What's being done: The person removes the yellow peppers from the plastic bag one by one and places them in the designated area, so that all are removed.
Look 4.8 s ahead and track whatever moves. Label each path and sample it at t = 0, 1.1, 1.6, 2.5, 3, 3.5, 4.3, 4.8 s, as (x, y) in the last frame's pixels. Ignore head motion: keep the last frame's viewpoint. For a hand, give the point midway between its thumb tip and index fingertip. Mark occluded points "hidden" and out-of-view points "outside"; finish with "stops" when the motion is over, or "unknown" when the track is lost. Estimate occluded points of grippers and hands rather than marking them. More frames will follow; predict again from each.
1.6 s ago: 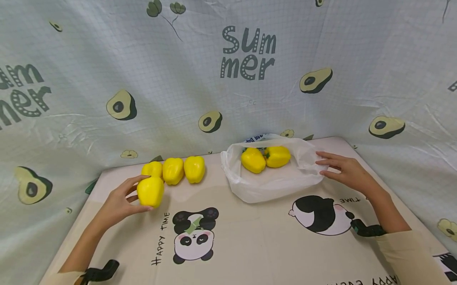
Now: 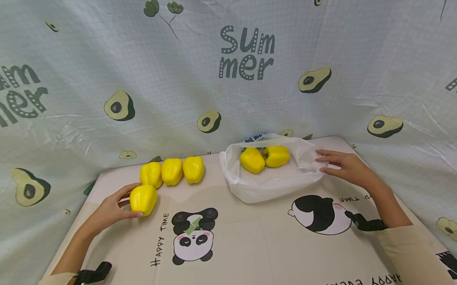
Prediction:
left hand: (139, 198) (141, 199) (140, 198) (139, 199) (140, 192) (158, 182) (203, 174) (232, 166)

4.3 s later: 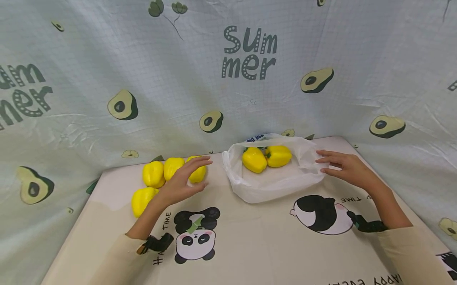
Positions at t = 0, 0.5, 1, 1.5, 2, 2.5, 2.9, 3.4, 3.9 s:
left hand: (207, 172) (235, 164) (248, 160) (260, 156) (259, 154) (257, 155) (257, 156) (255, 154) (254, 153)

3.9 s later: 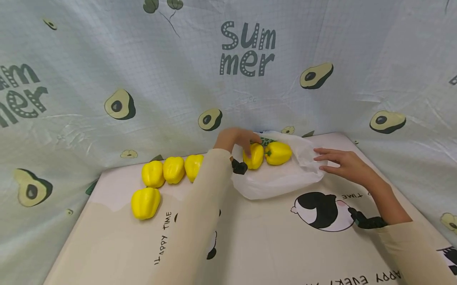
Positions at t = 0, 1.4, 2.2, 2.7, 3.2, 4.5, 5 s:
yellow bell pepper: (253, 156) (259, 155) (258, 153) (259, 151) (256, 151) (252, 147) (247, 149)

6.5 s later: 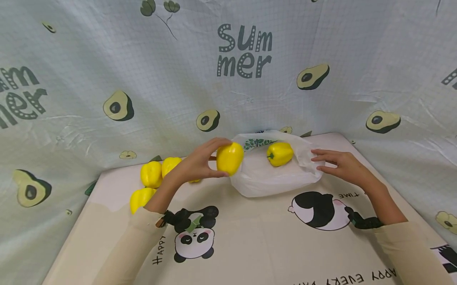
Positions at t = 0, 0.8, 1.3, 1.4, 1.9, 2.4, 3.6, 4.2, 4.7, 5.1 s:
yellow bell pepper: (230, 158) (212, 165) (207, 170) (206, 171) (199, 176) (191, 180) (183, 183) (173, 187) (169, 189) (167, 189)
left hand: (228, 161) (210, 166) (205, 171) (204, 172) (196, 176) (188, 181) (181, 183) (170, 187) (166, 188) (163, 189)

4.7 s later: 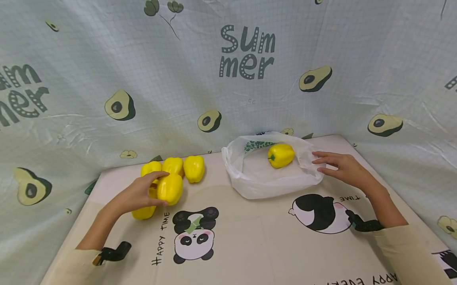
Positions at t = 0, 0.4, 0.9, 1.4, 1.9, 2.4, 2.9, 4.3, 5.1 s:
left hand: (166, 189) (164, 189) (162, 191) (161, 191) (163, 193) (164, 191) (176, 174) (265, 150) (283, 146)

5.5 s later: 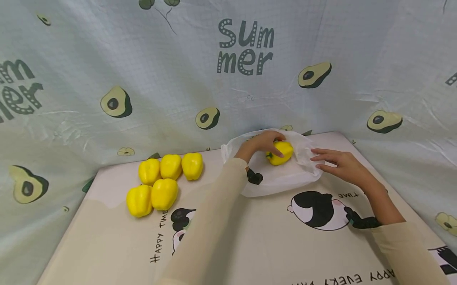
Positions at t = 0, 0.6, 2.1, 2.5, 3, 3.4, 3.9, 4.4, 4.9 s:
yellow bell pepper: (280, 153) (277, 155) (281, 155) (280, 156) (277, 156) (266, 156) (251, 154) (244, 159) (240, 160)
left hand: (282, 148) (275, 151) (281, 155) (278, 157) (276, 156) (267, 158) (252, 156) (245, 160) (239, 163)

